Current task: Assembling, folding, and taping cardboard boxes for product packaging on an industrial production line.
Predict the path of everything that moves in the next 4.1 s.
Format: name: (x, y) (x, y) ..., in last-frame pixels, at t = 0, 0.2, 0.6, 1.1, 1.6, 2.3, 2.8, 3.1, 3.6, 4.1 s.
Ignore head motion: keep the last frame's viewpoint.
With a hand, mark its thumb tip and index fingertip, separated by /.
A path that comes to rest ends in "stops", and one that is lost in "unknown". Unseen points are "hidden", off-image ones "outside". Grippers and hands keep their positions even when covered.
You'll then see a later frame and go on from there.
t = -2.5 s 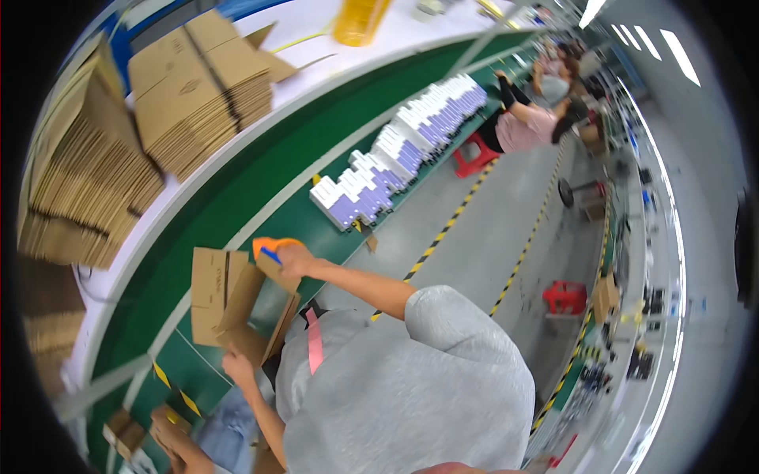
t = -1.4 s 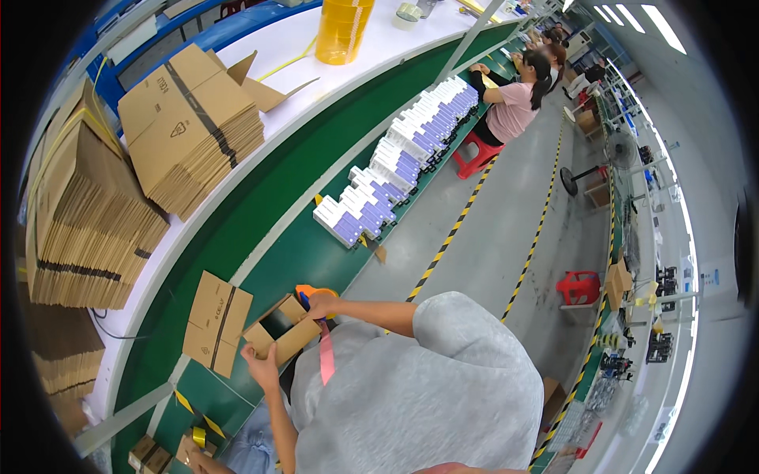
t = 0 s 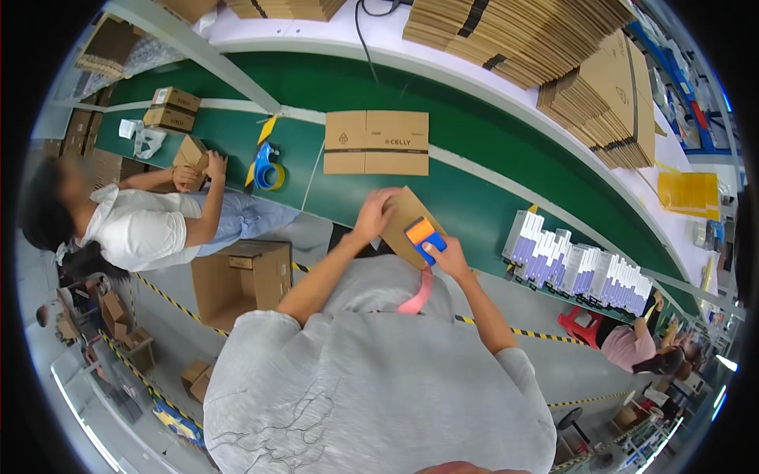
small brown cardboard box: (407, 223) (406, 220) (404, 221) (404, 221) (404, 221) (409, 228) (414, 231) (413, 233) (405, 228) (426, 226)
orange and blue tape dispenser: (426, 239) (426, 243) (425, 243) (421, 237) (418, 237) (417, 239) (465, 288) (456, 283) (446, 263) (469, 231)
left hand: (399, 211)/(395, 191) (406, 217)/(406, 219) (412, 219)/(413, 223) (379, 192)/(378, 192) (382, 195)/(379, 192) (407, 192)/(409, 186) (406, 191)/(412, 186) (406, 191)/(412, 186) (392, 185)/(393, 177) (321, 427)/(336, 435)
right hand: (422, 246)/(426, 242) (424, 249)/(426, 246) (421, 249)/(424, 247) (417, 237)/(424, 245) (414, 236)/(425, 246) (414, 239)/(425, 249) (459, 285)/(471, 302) (451, 279)/(467, 290) (429, 257)/(436, 266) (500, 422)/(483, 414)

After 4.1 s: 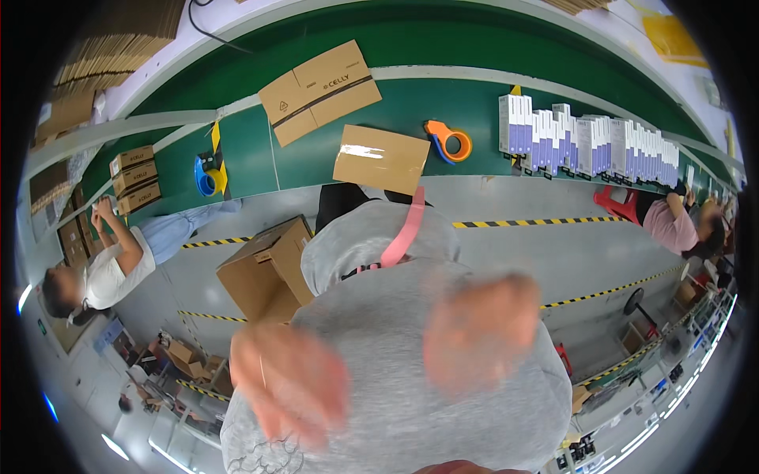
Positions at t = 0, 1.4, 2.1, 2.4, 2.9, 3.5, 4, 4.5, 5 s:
bunch of white and purple product packs: (516, 126) (516, 126) (516, 126) (516, 126) (517, 122) (506, 126) (481, 146) (437, 151) (435, 158)
left hand: (275, 426)/(305, 427) (312, 427)/(342, 416) (322, 155)/(322, 148) (331, 148)/(333, 142) (336, 151)/(341, 151) (343, 156)/(348, 156) (409, 138)/(405, 127) (384, 140)/(375, 135) (379, 142)/(373, 137)
right hand: (490, 391)/(469, 380) (508, 284)/(476, 285) (538, 153)/(542, 162) (535, 147)/(544, 154) (494, 127)/(533, 121) (504, 125)/(526, 116) (514, 164)/(498, 141) (432, 142)/(407, 140) (423, 146)/(409, 146)

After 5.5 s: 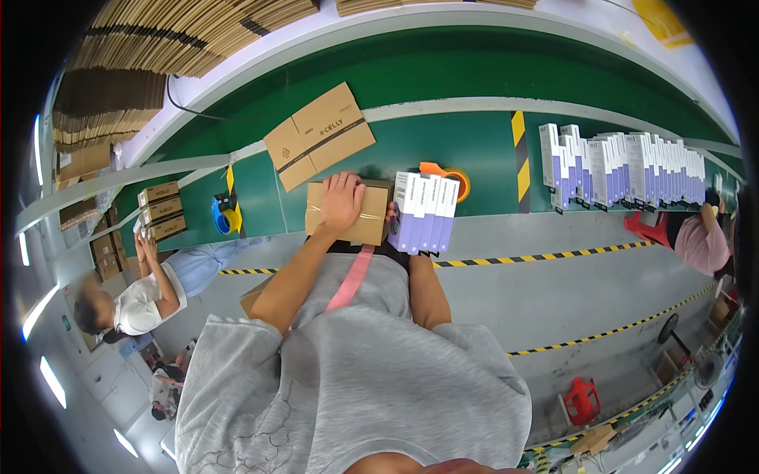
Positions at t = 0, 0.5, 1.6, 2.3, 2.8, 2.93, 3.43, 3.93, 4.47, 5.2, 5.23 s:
small brown cardboard box: (347, 212) (333, 205) (312, 212) (321, 220) (322, 216) (302, 216) (212, 221) stops
small brown cardboard box: (319, 136) (319, 136) (319, 136) (319, 136) (319, 136) (319, 136) (319, 136) (304, 132) (319, 191) (367, 192) (365, 187)
bunch of white and purple product packs: (423, 212) (412, 202) (275, 228) (291, 231) (301, 228) (298, 219) (209, 227) stops
left hand: (363, 186)/(358, 180) (300, 199)/(311, 199) (319, 197)/(313, 193) (321, 208)/(324, 202) (322, 205)/(323, 204) (297, 217)/(299, 217) (268, 225)/(285, 220) (322, 258)/(332, 256) (337, 197)/(327, 183) (364, 212)/(373, 201) (362, 209)/(369, 201)
right hand: (426, 206)/(404, 197) (446, 208)/(430, 192) (337, 220)/(342, 164) (355, 227)/(338, 199) (368, 222)/(356, 207) (358, 219)/(351, 211) (381, 183)/(382, 179) (342, 114)/(342, 89) (398, 185)/(398, 176) (403, 136)/(406, 130) (405, 137)/(407, 126)

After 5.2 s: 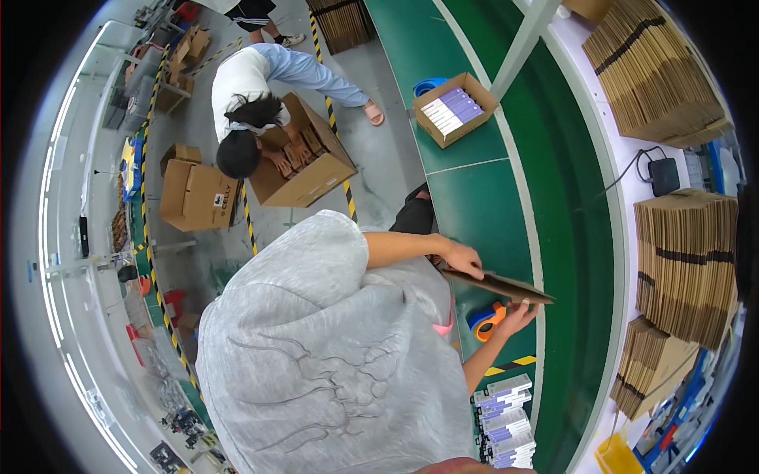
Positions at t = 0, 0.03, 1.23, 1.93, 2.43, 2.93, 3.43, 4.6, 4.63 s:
small brown cardboard box: (498, 286) (502, 284) (499, 273) (479, 281) (475, 274) (483, 273) (483, 273) (479, 280) (479, 280)
orange and blue tape dispenser: (487, 321) (487, 321) (487, 321) (486, 319) (477, 303) (469, 305) (477, 294) stops
left hand: (482, 284)/(479, 278) (482, 280)/(479, 273) (479, 259)/(491, 221) (484, 257)/(487, 241) (483, 257)/(486, 241) (485, 287)/(484, 286) (487, 234)/(486, 232) (497, 256)/(503, 251) (497, 256)/(503, 252)
right hand: (531, 301)/(532, 297) (531, 302)/(535, 298) (496, 290)/(517, 282) (476, 313)/(481, 321) (476, 309)/(471, 308) (465, 306)/(464, 307) (478, 292)/(471, 304) stops

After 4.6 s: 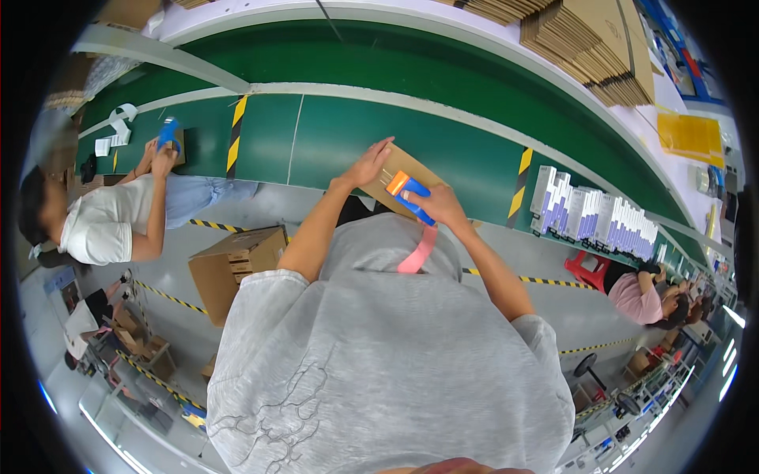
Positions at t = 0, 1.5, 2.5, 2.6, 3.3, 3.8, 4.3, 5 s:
small brown cardboard box: (401, 182) (405, 168) (367, 166) (369, 165) (356, 167) (360, 169) (376, 180) (369, 176)
orange and blue tape dispenser: (410, 196) (446, 185) (452, 157) stops
bunch of white and purple product packs: hidden (612, 225) (612, 225) (612, 225) (612, 225) (610, 217) (607, 219) (375, 168)
left hand: (390, 149)/(392, 138) (348, 156)/(351, 155) (374, 192)/(361, 191) (374, 191)/(361, 190) (357, 198)/(346, 195) (370, 192)/(358, 189) (364, 177)/(356, 172) (343, 173)/(342, 161)
right hand: (407, 192)/(418, 203) (429, 195)/(437, 189) (562, 241)/(558, 249) (575, 246)/(568, 247) (620, 249)/(618, 246) (597, 223)/(620, 227) (599, 225)/(618, 226) (384, 195)/(383, 148)

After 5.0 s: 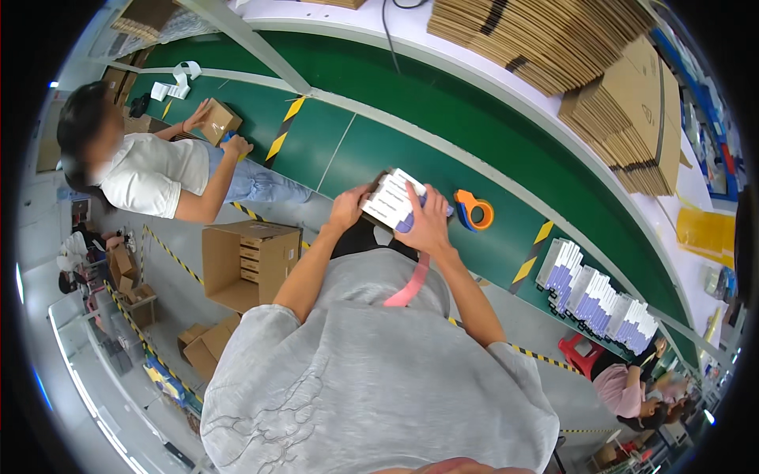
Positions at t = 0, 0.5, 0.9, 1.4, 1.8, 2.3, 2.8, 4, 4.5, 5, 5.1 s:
small brown cardboard box: (390, 207) (383, 203) (385, 202) (381, 208) (383, 213) (408, 207) (389, 172) (206, 136) stops
bunch of white and purple product packs: (396, 200) (405, 206) (410, 204) (412, 208) (406, 211) (420, 206) (374, 175) (218, 125) hidden hidden hidden
flat brown cardboard box blank: hidden hidden hidden hidden hidden (638, 114) (638, 114) (632, 86) (662, 103) (449, 162) (422, 190)
left hand: (367, 198)/(369, 186) (378, 190)/(377, 193) (371, 187)/(370, 191) (377, 195)/(375, 197) (379, 204)/(379, 194) (404, 222)/(397, 210) (355, 197)/(347, 192) (375, 188)/(379, 187) (390, 194)/(395, 192) (439, 235)/(429, 194) (417, 220)/(410, 194)
right hand: (399, 228)/(408, 183) (410, 230)/(406, 206) (389, 223)/(385, 218) (388, 214)/(394, 207) (416, 211)/(421, 213) (429, 219)/(428, 218) (480, 215)/(482, 212) (659, 145)/(667, 156) (693, 198)/(708, 203) (412, 259)/(422, 248) (405, 251)/(413, 240)

